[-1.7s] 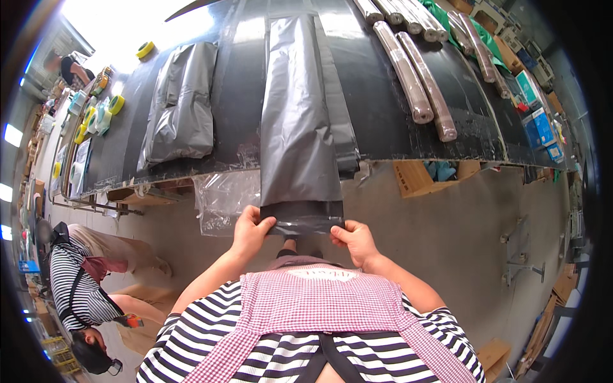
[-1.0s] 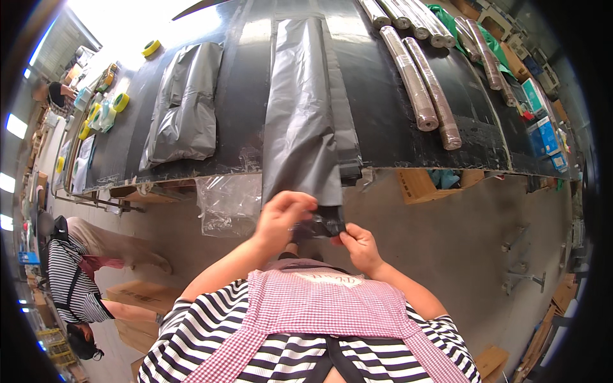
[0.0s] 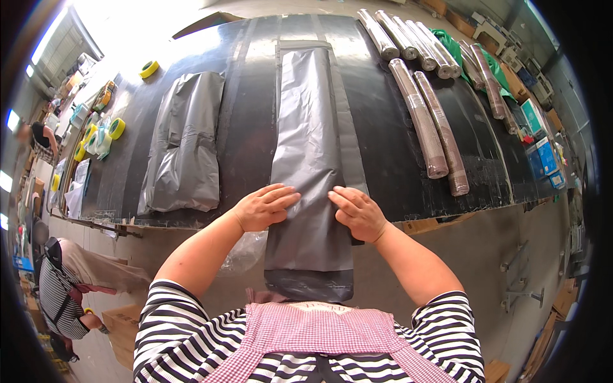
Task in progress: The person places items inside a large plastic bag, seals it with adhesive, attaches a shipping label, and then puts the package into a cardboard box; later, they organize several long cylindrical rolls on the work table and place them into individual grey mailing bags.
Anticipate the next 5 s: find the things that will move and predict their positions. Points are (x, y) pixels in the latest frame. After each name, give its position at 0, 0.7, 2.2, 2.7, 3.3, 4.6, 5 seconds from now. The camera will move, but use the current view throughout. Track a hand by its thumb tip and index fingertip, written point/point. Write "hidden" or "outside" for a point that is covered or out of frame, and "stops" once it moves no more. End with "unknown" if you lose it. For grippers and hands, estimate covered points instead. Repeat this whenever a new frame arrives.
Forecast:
grey mailing bag: (309, 168) (312, 153) (236, 124) (236, 134) stops
grey mailing bag: hidden hidden (317, 123) (315, 137) (312, 119) (317, 128) (326, 136)
brown plastic-wrapped roll: (420, 118) (420, 118) (415, 113) (411, 149) (371, 209) (332, 226) hidden
left hand: (279, 215)/(278, 214) (280, 172)/(280, 184) (251, 172)/(228, 129) (317, 227)/(327, 208) (313, 198)/(313, 195) (312, 194)/(315, 192) (323, 210)/(324, 210)
right hand: (345, 214)/(342, 213) (351, 158)/(349, 165) (424, 145)/(449, 131) (414, 211)/(433, 184) (406, 294)/(409, 245) (350, 202)/(354, 208) (343, 232)/(345, 241)

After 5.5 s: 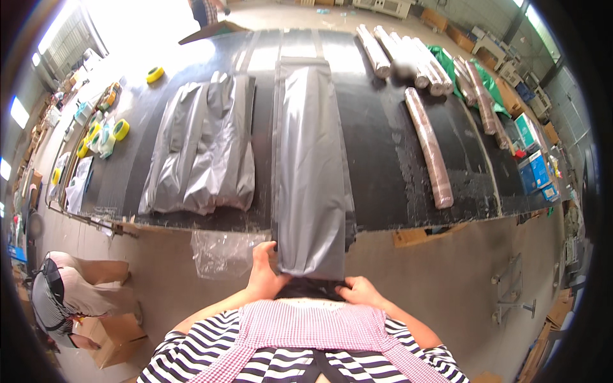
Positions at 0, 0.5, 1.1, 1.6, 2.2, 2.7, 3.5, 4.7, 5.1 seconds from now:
grey mailing bag: (311, 172) (312, 196) (308, 190) (308, 184) (304, 167) (308, 180) (310, 177) (253, 145) (253, 145)
stack of flat grey mailing bags: (346, 172) (346, 172) (346, 172) (346, 172) (346, 172) (346, 172) (346, 172) (346, 172) (309, 140)
left hand: (294, 277)/(280, 250) (325, 306)/(327, 296) (231, 291)/(231, 293) (275, 250)/(278, 249) (279, 215)/(289, 214) (279, 222)/(282, 218) (285, 176)/(283, 182) (294, 238)/(292, 215) (300, 213)/(282, 192)
right hand: (338, 288)/(341, 287) (341, 304)/(336, 299) (353, 300)/(349, 297) (349, 231)/(345, 228) (340, 212)/(331, 216) (349, 196)/(347, 200) (342, 174)/(343, 183) (297, 150)/(311, 137) (328, 177)/(330, 180)

